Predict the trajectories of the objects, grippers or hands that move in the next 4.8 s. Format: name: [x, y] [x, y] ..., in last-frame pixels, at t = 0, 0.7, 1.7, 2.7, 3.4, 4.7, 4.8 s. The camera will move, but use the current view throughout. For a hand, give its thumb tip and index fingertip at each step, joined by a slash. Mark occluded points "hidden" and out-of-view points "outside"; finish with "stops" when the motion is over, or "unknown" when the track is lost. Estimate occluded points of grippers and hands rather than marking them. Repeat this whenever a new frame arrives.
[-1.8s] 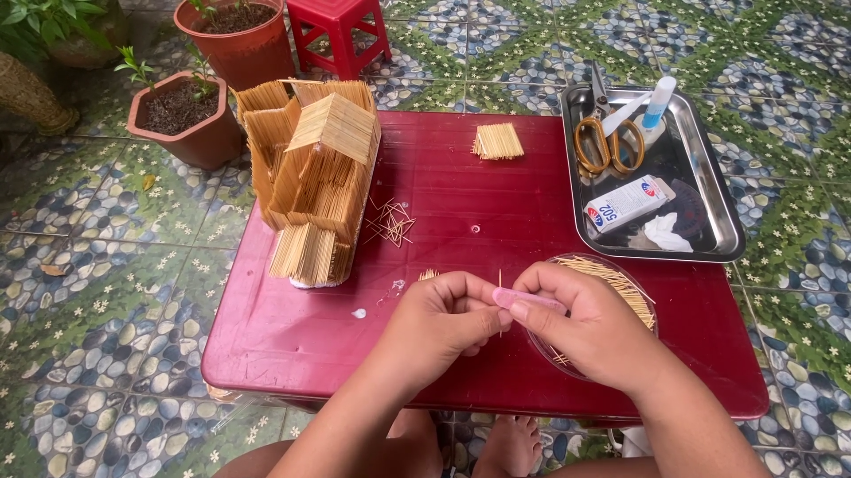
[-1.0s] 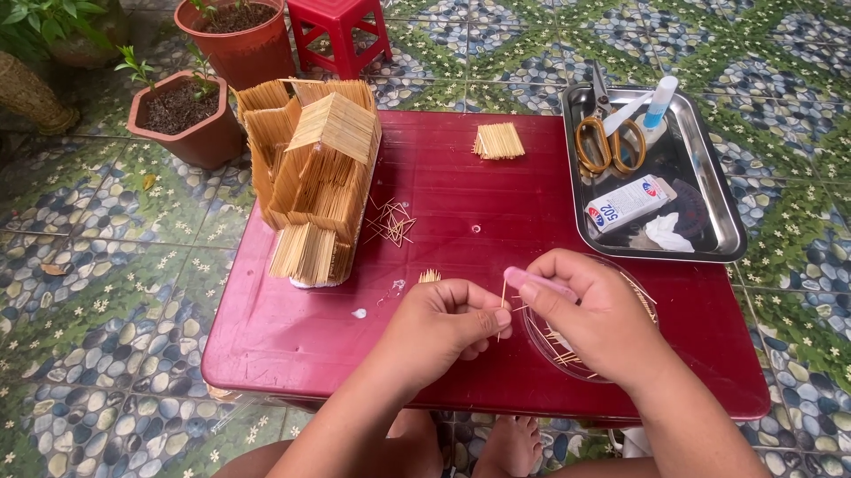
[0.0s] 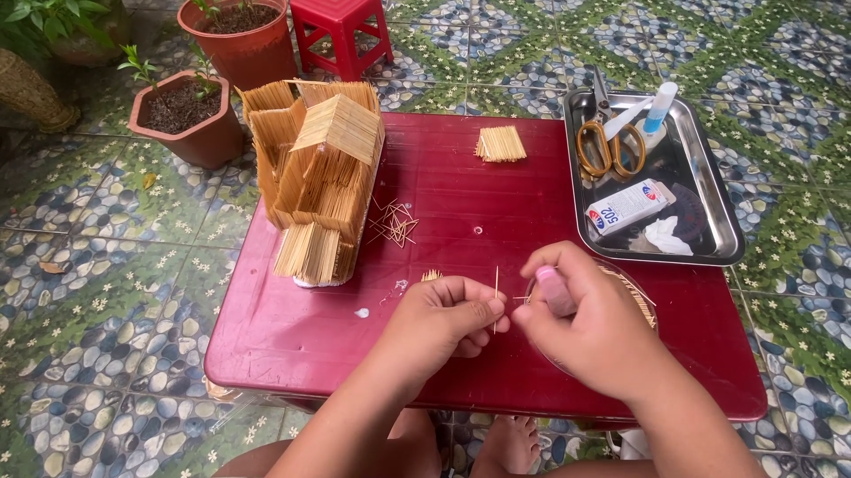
pink nail file: [555, 289] [537, 306] [535, 308] [537, 306] [536, 307] [590, 272] [595, 280]
left hand: [495, 302]/[498, 309] [500, 312]/[506, 313] [502, 314]/[503, 319] [500, 312]/[504, 318] [501, 311]/[503, 318] [415, 302]/[406, 298] [418, 301]/[411, 296]
right hand: [531, 314]/[530, 281] [499, 356]/[499, 273] [501, 357]/[499, 280] [502, 355]/[503, 279] [501, 354]/[503, 277] [579, 281]/[568, 264] [593, 287]/[590, 288]

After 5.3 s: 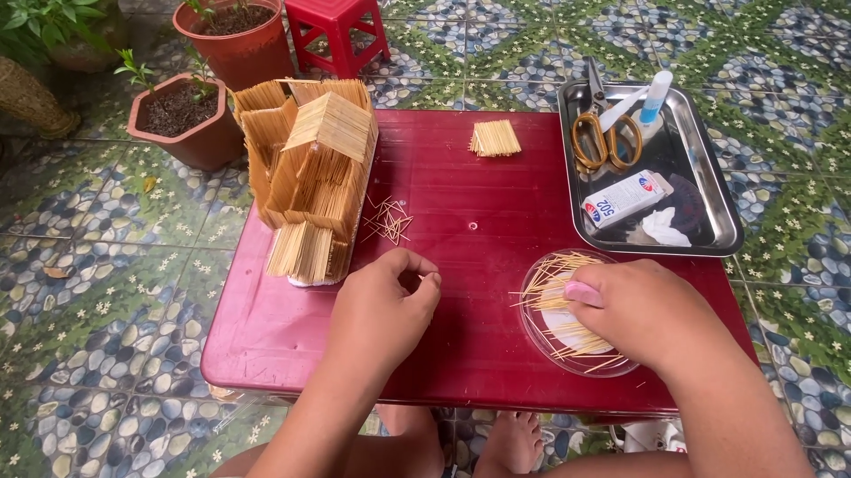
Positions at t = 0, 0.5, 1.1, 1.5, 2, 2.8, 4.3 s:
pink nail file: [585, 293] [582, 287] [582, 263] [559, 273] [528, 295] [539, 254] [550, 269]
wooden toothpick: hidden hidden [533, 275] [511, 287] [499, 288] [498, 290] [495, 297]
left hand: [430, 285]/[428, 283] [437, 283]/[438, 283] [478, 298]/[481, 285] [506, 307]/[505, 300] [496, 304]/[497, 300] [494, 306]/[494, 302] [484, 312]/[489, 309]
right hand: [579, 303]/[587, 303] [571, 293]/[577, 297] [539, 277]/[526, 272] [519, 285]/[509, 279] [527, 283]/[508, 281] [542, 250]/[534, 264] [524, 266]/[526, 271]

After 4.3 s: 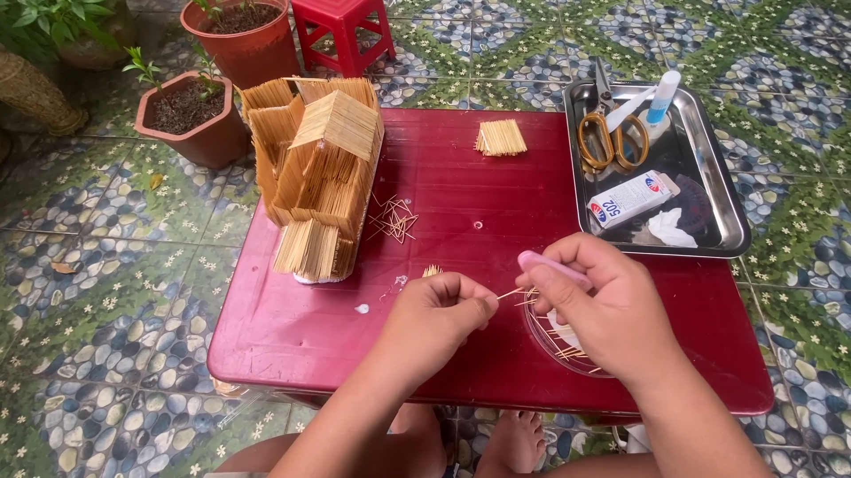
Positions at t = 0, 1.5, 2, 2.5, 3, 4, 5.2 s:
pink nail file: [553, 270] [528, 293] [534, 279] [548, 268] [539, 289] [521, 305] [518, 307]
wooden toothpick: [497, 297] [500, 308] [501, 311] [504, 315] [496, 305] stops
left hand: [487, 312]/[492, 309] [504, 315]/[500, 310] [501, 321]/[503, 316] [505, 324]/[509, 320] [496, 315]/[500, 312] [497, 310]/[494, 315] [504, 316]/[501, 317]
right hand: [527, 266]/[529, 271] [502, 299]/[510, 307] [511, 282]/[516, 294] [529, 269]/[529, 272] [509, 316]/[513, 268] [498, 359]/[494, 277] [495, 360]/[490, 279]

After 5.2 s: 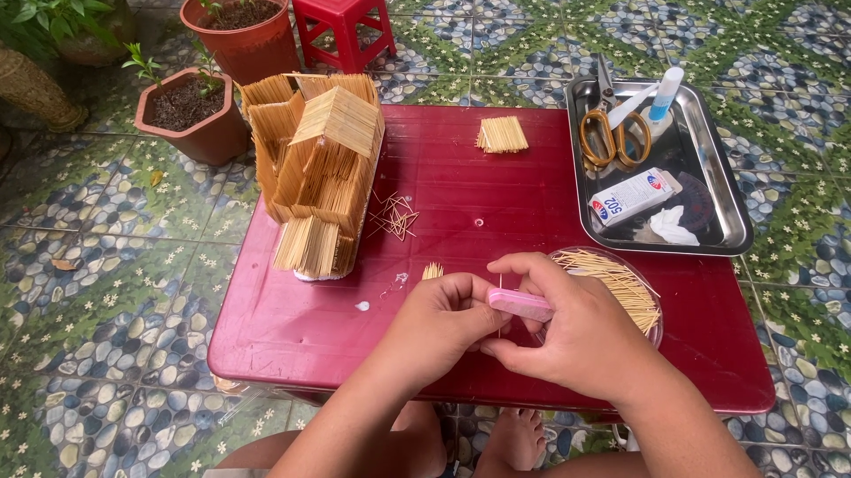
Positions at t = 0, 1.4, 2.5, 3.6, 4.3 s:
pink nail file: [520, 304] [521, 304] [527, 298] [578, 263] [587, 287]
wooden toothpick: [500, 307] [501, 306] [465, 282] hidden hidden
left hand: [505, 313]/[503, 314] [500, 317]/[501, 313] [460, 295]/[464, 285] [419, 301]/[417, 286] [422, 288]/[427, 272]
right hand: [496, 357]/[492, 275] [498, 353]/[494, 275] [503, 340]/[503, 261] [567, 282]/[563, 248] [586, 308]/[582, 285]

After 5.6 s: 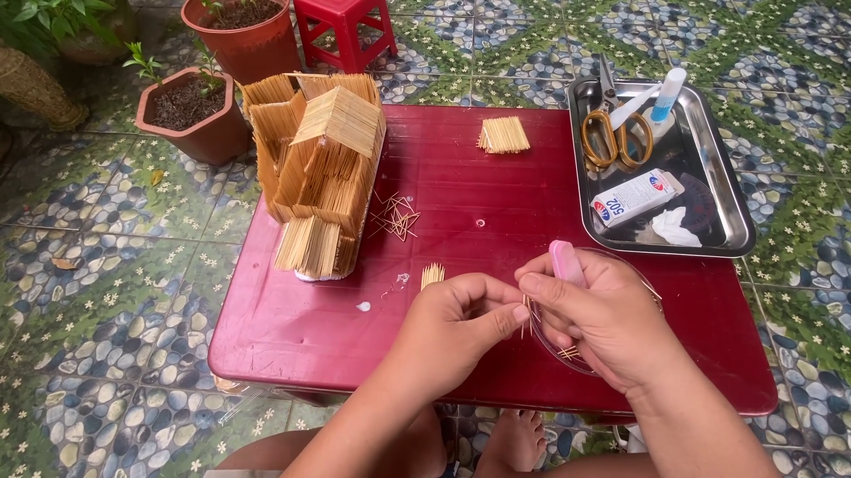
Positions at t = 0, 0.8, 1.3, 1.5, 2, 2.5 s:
pink nail file: [568, 267] [594, 263] [531, 302] [535, 292] [540, 276] [559, 264]
wooden toothpick: [524, 312] [504, 303] [505, 294] stops
left hand: [520, 316]/[524, 310] [501, 310]/[506, 310] [498, 304]/[498, 302] [501, 308]/[498, 306] [498, 303]/[499, 307] [495, 297]/[505, 307]
right hand: [533, 280]/[525, 280] [566, 273]/[567, 258] [523, 301]/[518, 316] [520, 297]/[522, 305] [522, 281]/[520, 282] [540, 262]/[538, 268]

